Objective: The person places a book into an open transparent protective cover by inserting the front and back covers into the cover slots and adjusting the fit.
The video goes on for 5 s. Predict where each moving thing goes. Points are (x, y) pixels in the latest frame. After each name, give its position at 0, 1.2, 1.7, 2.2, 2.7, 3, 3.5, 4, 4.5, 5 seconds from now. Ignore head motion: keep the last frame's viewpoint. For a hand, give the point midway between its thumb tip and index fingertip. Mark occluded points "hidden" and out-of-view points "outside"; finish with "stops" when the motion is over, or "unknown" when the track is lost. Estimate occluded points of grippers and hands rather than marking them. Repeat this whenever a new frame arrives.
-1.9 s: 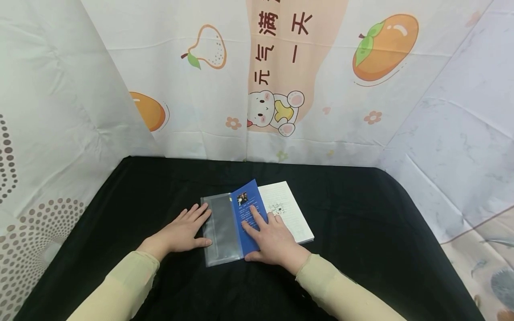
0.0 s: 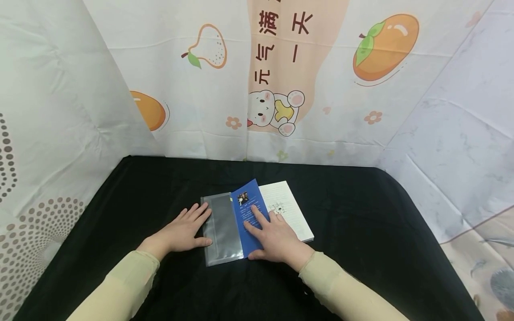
right hand: (250, 242) (248, 241) (248, 242) (248, 241) (246, 238) (250, 232) (257, 221) (261, 218) stops

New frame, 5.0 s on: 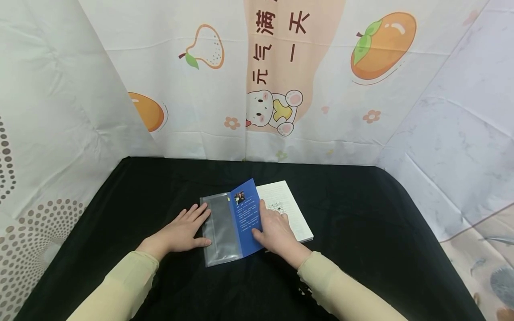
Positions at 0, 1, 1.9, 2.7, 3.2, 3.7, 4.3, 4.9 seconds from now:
right hand: (261, 216) (259, 216) (257, 217) (256, 217) (256, 218) (255, 219) stops

